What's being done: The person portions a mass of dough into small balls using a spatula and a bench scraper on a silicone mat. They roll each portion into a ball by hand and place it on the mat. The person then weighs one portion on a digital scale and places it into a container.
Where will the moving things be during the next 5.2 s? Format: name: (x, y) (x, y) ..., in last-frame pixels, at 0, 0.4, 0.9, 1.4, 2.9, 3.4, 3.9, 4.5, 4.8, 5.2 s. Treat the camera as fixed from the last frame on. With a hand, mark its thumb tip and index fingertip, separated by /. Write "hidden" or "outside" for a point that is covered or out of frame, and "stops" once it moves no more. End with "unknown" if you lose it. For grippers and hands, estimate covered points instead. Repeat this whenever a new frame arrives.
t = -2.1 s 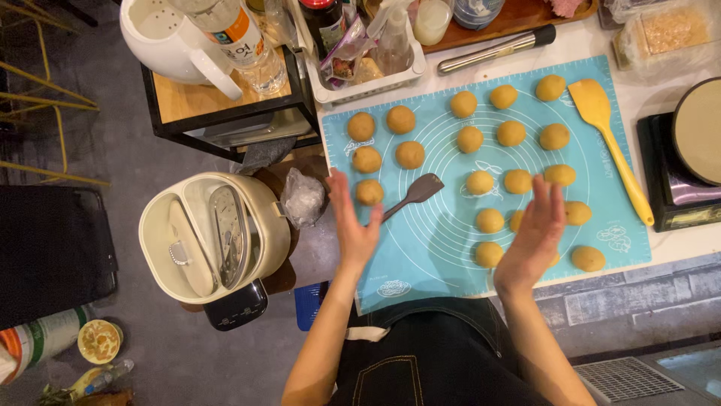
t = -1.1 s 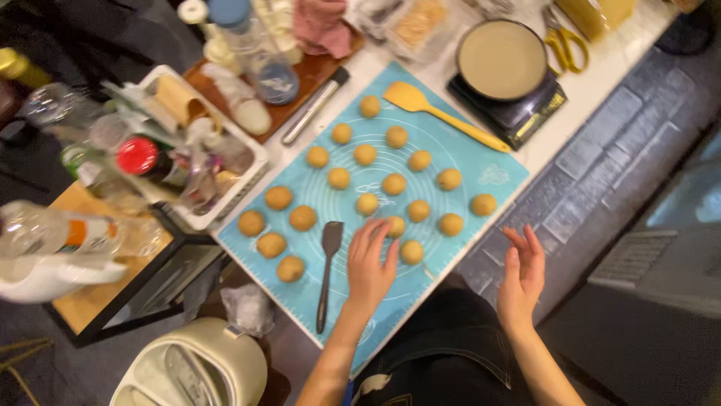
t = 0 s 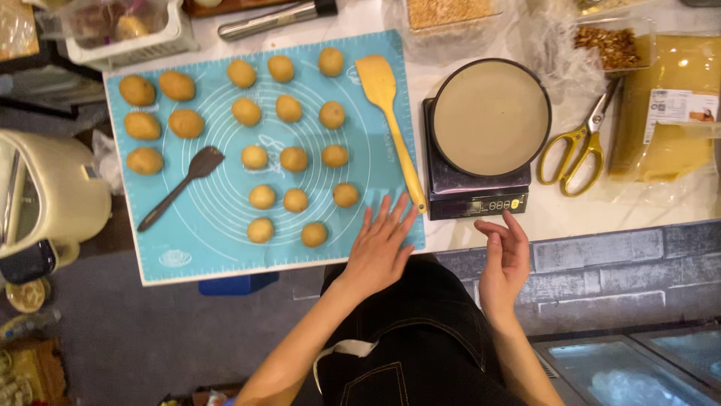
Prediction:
pale yellow dough portion: hidden hidden hidden (426, 264) (439, 232) (445, 209) (437, 197) (469, 202) (492, 206) (547, 180)
left hand: (412, 248)/(416, 207) (442, 214)/(432, 173) (429, 231)/(408, 188) (369, 201)/(386, 166) (411, 159)/(375, 114) (411, 130)/(387, 90) (403, 118)/(414, 71) (461, 194)/(469, 182) (474, 185)/(478, 175) (521, 158)/(509, 157)
right hand: (496, 237)/(506, 213) (354, 231)/(345, 191) (423, 252)/(415, 216) (459, 250)/(450, 224) (432, 244)/(435, 206) (449, 205)/(442, 195) (459, 191)/(454, 178) (475, 211)/(476, 186) (505, 200)/(503, 190) (535, 171)/(534, 157)

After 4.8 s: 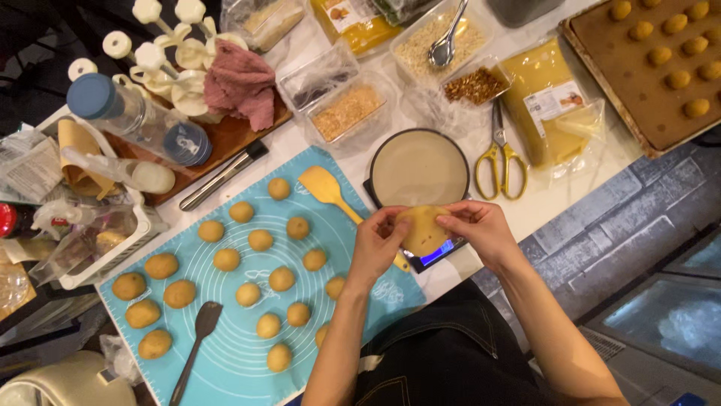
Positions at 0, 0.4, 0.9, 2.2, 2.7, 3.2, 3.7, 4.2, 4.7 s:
pale yellow dough portion: (422, 230) (442, 202) (423, 190) stops
plastic bag of yellow paste: (546, 104) (546, 104) (546, 104) (546, 104) (546, 104) (546, 104) (546, 104) (552, 132) (549, 136)
left hand: (407, 219)/(409, 210) (433, 183)/(427, 186) (481, 154)/(465, 133) (563, 117)/(577, 100) (611, 135)/(633, 123) (540, 129)/(560, 108) (551, 127)/(558, 100) (518, 122)/(511, 70) (540, 119)/(547, 85)
right hand: (442, 219)/(439, 211) (453, 187)/(449, 176) (529, 164)/(537, 133) (645, 137)/(636, 122) (671, 142)/(707, 120) (667, 150)/(702, 130) (626, 139)/(632, 124) (553, 115)/(551, 94) (544, 104)/(546, 69)

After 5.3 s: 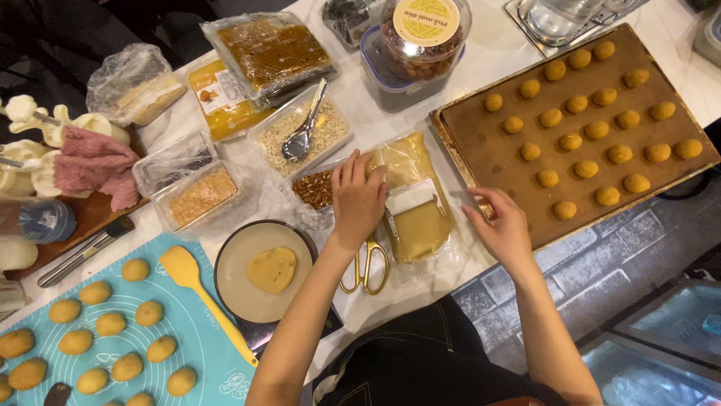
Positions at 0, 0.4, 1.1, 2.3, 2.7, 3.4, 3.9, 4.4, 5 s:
small orange yolk ball: (564, 210) (564, 210) (541, 206) (301, 290) (308, 287) (300, 272) (263, 265) stops
left hand: (384, 187)/(383, 170) (400, 218)/(407, 201) (361, 280)/(360, 265) (307, 230)/(294, 199) (250, 218)/(247, 189) (160, 231)/(185, 195) (117, 335)/(144, 293) (146, 335)/(141, 318) (153, 335)/(144, 320)
right hand: (466, 209)/(470, 189) (517, 236)/(525, 228) (532, 211)/(549, 195) (303, 301)/(299, 280) (307, 298)/(304, 278) (298, 285)/(298, 262) (278, 278)/(266, 249) (388, 280)/(394, 257) (431, 282)/(441, 261)

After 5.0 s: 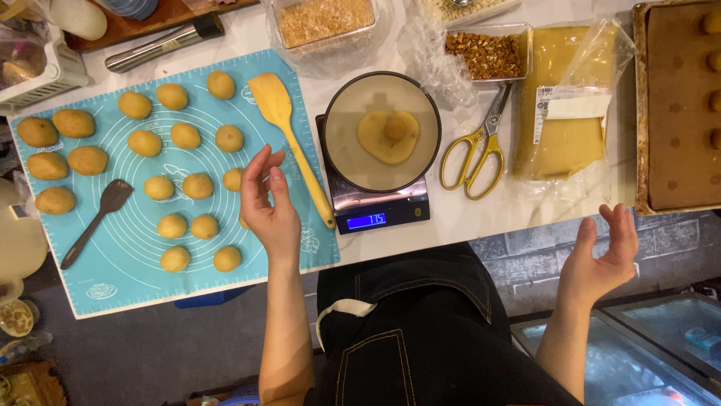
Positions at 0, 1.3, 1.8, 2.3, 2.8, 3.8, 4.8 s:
yellow silicone spatula: (293, 143) (293, 143) (293, 143) (303, 160) (485, 202) (513, 200) (384, 171)
left hand: (275, 170)/(266, 149) (347, 177)/(345, 155) (306, 184)/(296, 167) (307, 161)/(283, 150) (456, 221)/(481, 190) (512, 213)/(541, 185) (380, 190)/(378, 152)
right hand: (587, 221)/(620, 203) (560, 181)/(580, 175) (590, 179)/(600, 174) (594, 198)/(592, 186) (583, 211)/(575, 197) (591, 218)/(578, 199) (433, 166)/(435, 156)

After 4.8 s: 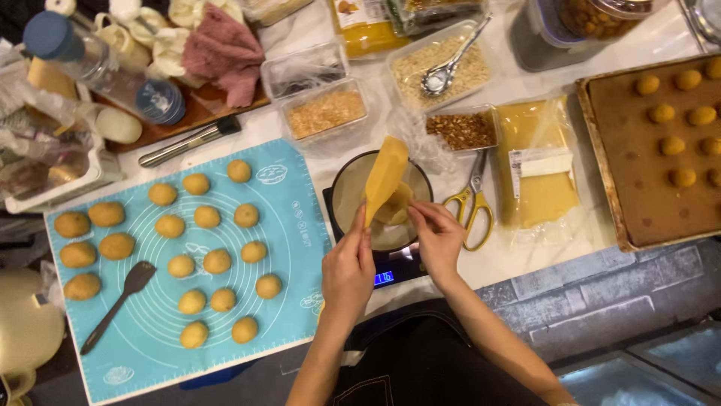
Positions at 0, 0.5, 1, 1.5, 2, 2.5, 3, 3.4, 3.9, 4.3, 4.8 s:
yellow silicone spatula: (368, 217) (317, 232) (266, 238) (288, 240) (291, 213) (314, 231) stops
small scrap of yellow paste: (410, 210) (398, 189) (398, 189) (398, 189) (396, 187) (392, 189) (387, 192) (383, 194) (367, 171) stops
left hand: (366, 233)/(361, 202) (327, 245)/(318, 219) (281, 251)/(267, 228) (301, 254)/(286, 234) (323, 236)/(318, 214) (392, 207)/(402, 183) (388, 210)/(387, 180) (383, 199)/(383, 180) (348, 197)/(349, 171) (321, 202)/(316, 181) (375, 176)/(361, 146)
right hand: (411, 210)/(412, 201) (418, 198)/(414, 173) (452, 208)/(455, 185) (435, 209)/(437, 190) (385, 203)/(394, 174) (411, 204)/(411, 192) (485, 207)/(487, 197) (545, 219)/(551, 210) (562, 219)/(567, 210) (571, 219)/(577, 208) (539, 212)/(547, 197)

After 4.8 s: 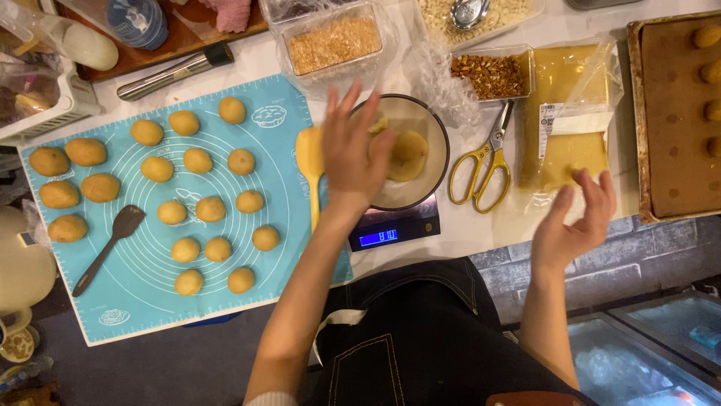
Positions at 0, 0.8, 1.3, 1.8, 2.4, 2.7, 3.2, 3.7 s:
pale yellow dough portion: (406, 157) (406, 157) (406, 157) (406, 157) (406, 157) (406, 157) (406, 157) (408, 172)
left hand: (390, 130)/(377, 92) (385, 127)/(389, 115) (395, 144)/(399, 132) (390, 146)/(395, 127) (379, 158)/(378, 144) (364, 167)/(362, 152) (407, 189)/(411, 155) (414, 192)/(413, 151)
right hand: (569, 186)/(583, 171) (539, 187)/(547, 172) (519, 187)/(529, 170) (515, 189)/(524, 173) (370, 134)/(377, 82) (423, 122)/(426, 66) (407, 192)/(410, 152) (419, 189)/(417, 154)

